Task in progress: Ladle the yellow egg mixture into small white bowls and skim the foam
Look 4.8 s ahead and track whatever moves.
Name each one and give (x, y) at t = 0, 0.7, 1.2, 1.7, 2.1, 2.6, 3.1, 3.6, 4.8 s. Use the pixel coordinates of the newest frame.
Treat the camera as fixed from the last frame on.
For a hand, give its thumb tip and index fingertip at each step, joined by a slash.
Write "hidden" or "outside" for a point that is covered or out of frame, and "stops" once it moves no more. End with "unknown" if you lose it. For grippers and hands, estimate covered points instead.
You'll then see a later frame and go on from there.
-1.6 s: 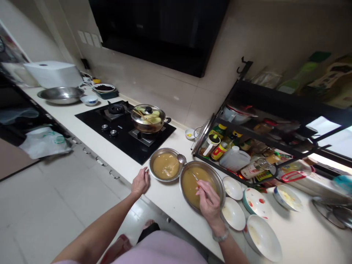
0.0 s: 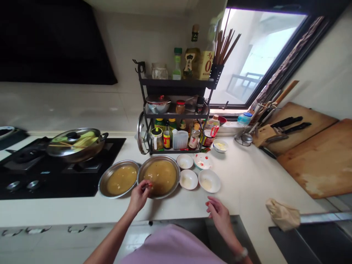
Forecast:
metal ladle: (146, 186) (148, 178) (145, 180) (155, 176) (174, 177) (175, 180) (154, 183) (154, 177) (157, 177)
left hand: (149, 183)/(150, 184) (144, 179)/(147, 176) (137, 179)/(140, 179) (146, 174)/(148, 174) (168, 174)/(170, 175) (169, 185)/(173, 183) (150, 183)/(152, 183) (145, 174)/(147, 175) (153, 180)/(156, 179)
right hand: (208, 202)/(207, 198) (218, 203)/(216, 199) (220, 199)/(218, 197) (219, 199)/(216, 196) (218, 199)/(214, 197) (200, 196)/(197, 193) stops

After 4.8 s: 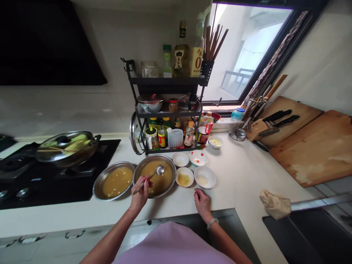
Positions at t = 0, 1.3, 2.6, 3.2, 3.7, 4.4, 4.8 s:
metal ladle: (152, 177) (175, 181) (150, 176) (171, 178) (153, 176) (147, 179) (158, 175)
left hand: (148, 180)/(152, 178) (170, 182)/(174, 181) (142, 175)/(145, 174) (165, 177)/(168, 177) (149, 178)/(153, 178) (139, 179)/(142, 178) (148, 173)/(151, 174)

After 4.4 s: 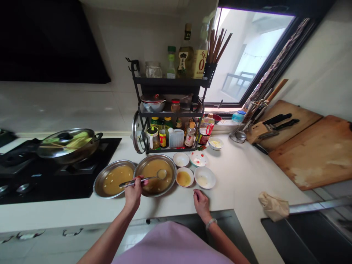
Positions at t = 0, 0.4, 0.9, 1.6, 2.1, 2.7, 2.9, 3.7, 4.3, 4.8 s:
metal ladle: (148, 178) (158, 174) (178, 182) (155, 180) (150, 177) (164, 175) (171, 178) (151, 181) (148, 178) (161, 176)
left hand: (140, 177)/(143, 176) (149, 172)/(152, 173) (174, 188)/(178, 186) (150, 178)/(153, 179) (142, 176)/(146, 176) (157, 172)/(159, 174) (167, 178)/(171, 179) (148, 182)/(150, 182) (139, 178)/(142, 177) (152, 173)/(155, 174)

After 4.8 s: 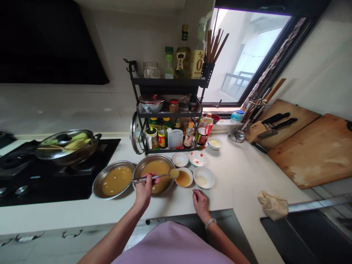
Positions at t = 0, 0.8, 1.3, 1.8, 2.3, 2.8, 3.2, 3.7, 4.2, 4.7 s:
metal ladle: (159, 176) (154, 175) (146, 180) (151, 176) (170, 179) (152, 176) (149, 181) (149, 178) (167, 177) (157, 175)
left hand: (151, 173)/(154, 174) (149, 178)/(153, 177) (139, 180)/(143, 179) (142, 174)/(145, 175) (167, 179)/(171, 179) (149, 179)/(152, 178) (143, 179)/(146, 180) (140, 177)/(142, 176) (162, 175)/(165, 176) (153, 179)/(157, 177)

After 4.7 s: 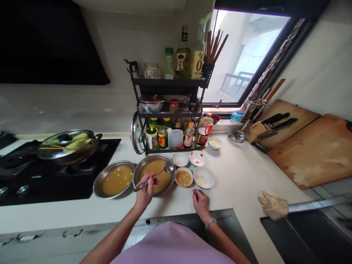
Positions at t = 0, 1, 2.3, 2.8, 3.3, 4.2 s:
metal ladle: (157, 175) (148, 179) (152, 177) (150, 183) (147, 179) (176, 181)
left hand: (153, 178)/(157, 177) (139, 177)/(142, 177) (147, 179)/(150, 178) (142, 182)/(145, 183) (137, 177)/(140, 177) (171, 185)/(176, 183)
right hand: (195, 193)/(192, 191) (195, 192)/(192, 190) (190, 194)/(193, 180) stops

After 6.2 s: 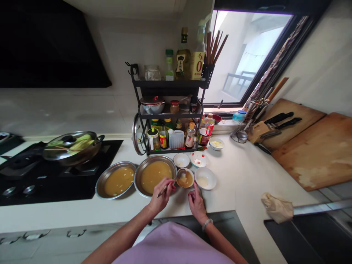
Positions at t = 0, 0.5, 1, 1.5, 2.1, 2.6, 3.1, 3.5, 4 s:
metal ladle: (174, 183) (152, 179) (147, 181) (151, 178) (187, 176) (198, 182) (156, 186) (151, 185) (173, 178)
left hand: (171, 184)/(175, 183) (150, 181)/(153, 180) (140, 179)/(143, 180) (143, 176)/(145, 176) (181, 171)/(183, 172) (195, 188)/(198, 186) (154, 186)/(155, 185) (144, 185)/(146, 184) (164, 176)/(166, 176)
right hand: (191, 195)/(194, 181) (191, 195)/(194, 181) (191, 195)/(194, 182) (191, 195)/(193, 182) (191, 196)/(188, 193) stops

